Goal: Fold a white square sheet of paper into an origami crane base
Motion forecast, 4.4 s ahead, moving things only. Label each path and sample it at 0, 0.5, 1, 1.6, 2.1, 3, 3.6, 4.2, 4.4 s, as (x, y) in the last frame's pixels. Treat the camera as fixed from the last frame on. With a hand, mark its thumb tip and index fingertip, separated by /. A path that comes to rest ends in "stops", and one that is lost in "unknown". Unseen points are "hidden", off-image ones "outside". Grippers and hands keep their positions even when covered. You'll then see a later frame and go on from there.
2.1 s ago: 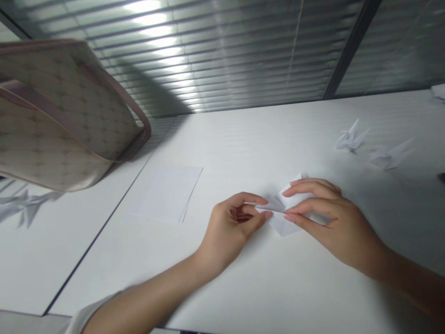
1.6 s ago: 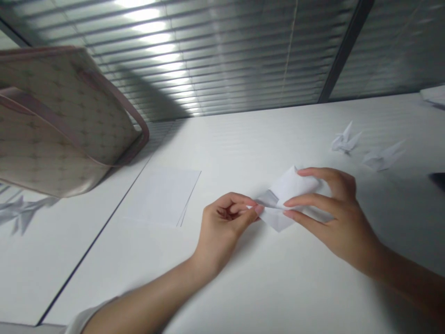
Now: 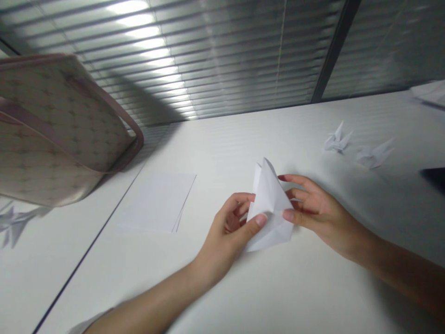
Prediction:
white paper being folded: (270, 206) (273, 219) (268, 207) (268, 208) (264, 215) (265, 207) (268, 216) (271, 225) (277, 239)
left hand: (266, 218)/(259, 203) (272, 225)/(275, 226) (265, 218)/(265, 222) (266, 218)/(266, 221) (276, 226)/(280, 218) (265, 225)/(273, 221) (265, 235)/(269, 224) (268, 233)/(273, 232) (263, 230)/(266, 227)
right hand: (283, 213)/(280, 180) (279, 220)/(274, 186) (282, 215)/(277, 188) (284, 215)/(275, 192) (275, 223)/(267, 200) (284, 217)/(272, 203) (285, 227)/(270, 219) (283, 225)/(274, 229) (281, 227)/(276, 228)

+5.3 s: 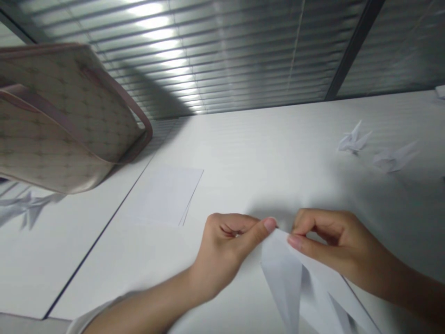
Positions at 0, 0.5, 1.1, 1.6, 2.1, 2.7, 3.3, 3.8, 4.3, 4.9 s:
white paper being folded: (299, 274) (301, 274) (298, 275) (293, 269) (286, 256) (277, 213) (274, 212) (276, 230) (295, 243) (277, 203)
left hand: (277, 223)/(274, 252) (274, 217)/(281, 236) (277, 226)/(263, 246) (279, 225)/(271, 227) (281, 226)/(274, 223) (217, 193)/(253, 176) (271, 211)/(254, 190) (280, 218)/(271, 227) (288, 230)/(290, 252) (273, 211)/(280, 211)
right hand: (288, 238)/(299, 253) (288, 235)/(304, 250) (285, 238)/(300, 252) (285, 234)/(298, 252) (291, 226)/(287, 231) (297, 212)/(294, 214) (291, 222)/(287, 211) (285, 218)/(285, 222) (290, 216)/(292, 224) (288, 222)/(285, 190)

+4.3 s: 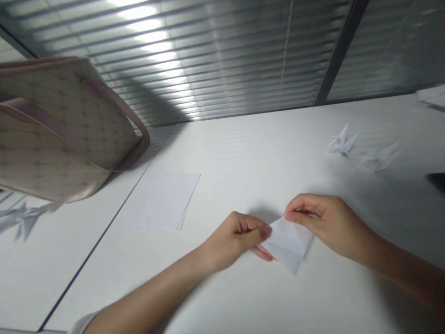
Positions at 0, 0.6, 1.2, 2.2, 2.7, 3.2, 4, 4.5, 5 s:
white paper being folded: (289, 242) (271, 205) (273, 217) (298, 249) (300, 252) (299, 259) (299, 253) (285, 245) (282, 230)
left hand: (281, 230)/(284, 251) (267, 212)/(273, 212) (275, 224)/(266, 200) (289, 243)/(300, 250) (284, 255)/(311, 250) (282, 262)/(310, 244) (286, 251)/(303, 246) (277, 236)/(284, 226) (277, 234)/(279, 208)
right hand: (284, 217)/(286, 225) (281, 222)/(278, 192) (289, 223)/(276, 205) (315, 241)/(296, 236) (323, 275)/(292, 259) (319, 292)/(290, 269) (311, 256)/(282, 248) (296, 242)/(276, 229) (291, 218)/(295, 224)

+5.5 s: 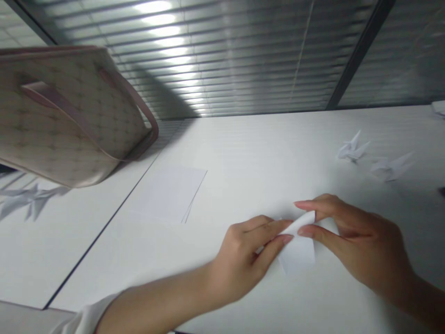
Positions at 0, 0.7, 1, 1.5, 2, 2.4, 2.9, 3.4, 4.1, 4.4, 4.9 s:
white paper being folded: (298, 244) (292, 255) (291, 255) (289, 255) (291, 249) (290, 240) (284, 213) (281, 229) (289, 240) (293, 246) (297, 256)
left hand: (287, 243)/(298, 223) (293, 240)/(299, 245) (292, 238)/(296, 247) (289, 236)/(293, 250) (292, 238)/(293, 244) (290, 234)/(290, 230) (263, 201)/(263, 190) (285, 224)/(288, 225) (297, 247)/(295, 232) (293, 252)/(295, 233) (294, 247)/(294, 212)
right hand: (301, 223)/(296, 209) (297, 224)/(303, 233) (298, 218)/(303, 231) (300, 212)/(297, 222) (294, 219)/(304, 235) (299, 215)/(305, 230) (318, 235)/(310, 237) (294, 217)/(292, 219) (287, 223)/(292, 230) (291, 214)/(290, 218) (290, 217)/(294, 224)

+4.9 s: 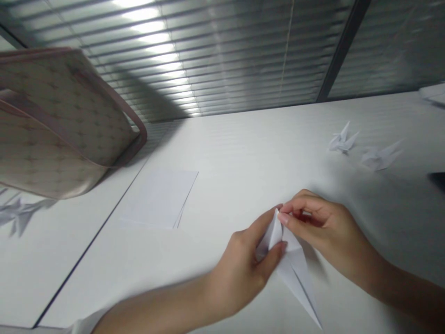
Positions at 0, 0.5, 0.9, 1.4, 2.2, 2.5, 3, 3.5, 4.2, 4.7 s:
white paper being folded: (289, 255) (290, 257) (290, 258) (290, 260) (286, 256) (284, 260) (283, 265) (280, 266) (278, 266) (280, 254)
left hand: (286, 245)/(286, 210) (285, 250)/(281, 207) (285, 251)/(282, 207) (285, 256)/(283, 208) (286, 252)/(288, 216) (290, 248)/(295, 244) (287, 238)/(290, 262) (286, 240)/(290, 259) (290, 240)/(287, 257) (291, 240)/(277, 259)
right hand: (280, 215)/(285, 223) (281, 216)/(283, 222) (282, 216)/(283, 223) (282, 216)/(284, 222) (284, 212)/(281, 213) (281, 217)/(283, 229) (281, 224)/(283, 232) (283, 223)/(286, 236) (279, 220)/(280, 233) (283, 215)/(289, 227)

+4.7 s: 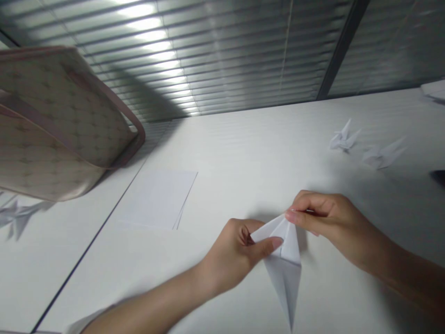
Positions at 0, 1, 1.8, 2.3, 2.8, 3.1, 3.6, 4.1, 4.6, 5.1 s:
white paper being folded: (282, 255) (280, 228) (273, 216) (274, 215) (274, 210) (275, 215) (276, 209) (272, 212) (272, 217) (271, 220)
left hand: (294, 241)/(279, 260) (286, 237)/(273, 218) (261, 227)/(261, 218) (254, 231)/(267, 222) (253, 234)/(267, 221) (258, 231)/(269, 230) (277, 241)/(264, 198) (269, 215)/(270, 211) (271, 218)/(273, 216) (279, 228)/(282, 215)
right hand: (285, 215)/(290, 228) (284, 203)/(299, 218) (294, 221)/(292, 217) (287, 231)/(290, 226) (284, 230)/(282, 228) (287, 236)/(286, 242) (292, 236)/(284, 238) (287, 228)/(283, 236) (283, 235)/(283, 231) (283, 230)/(289, 225)

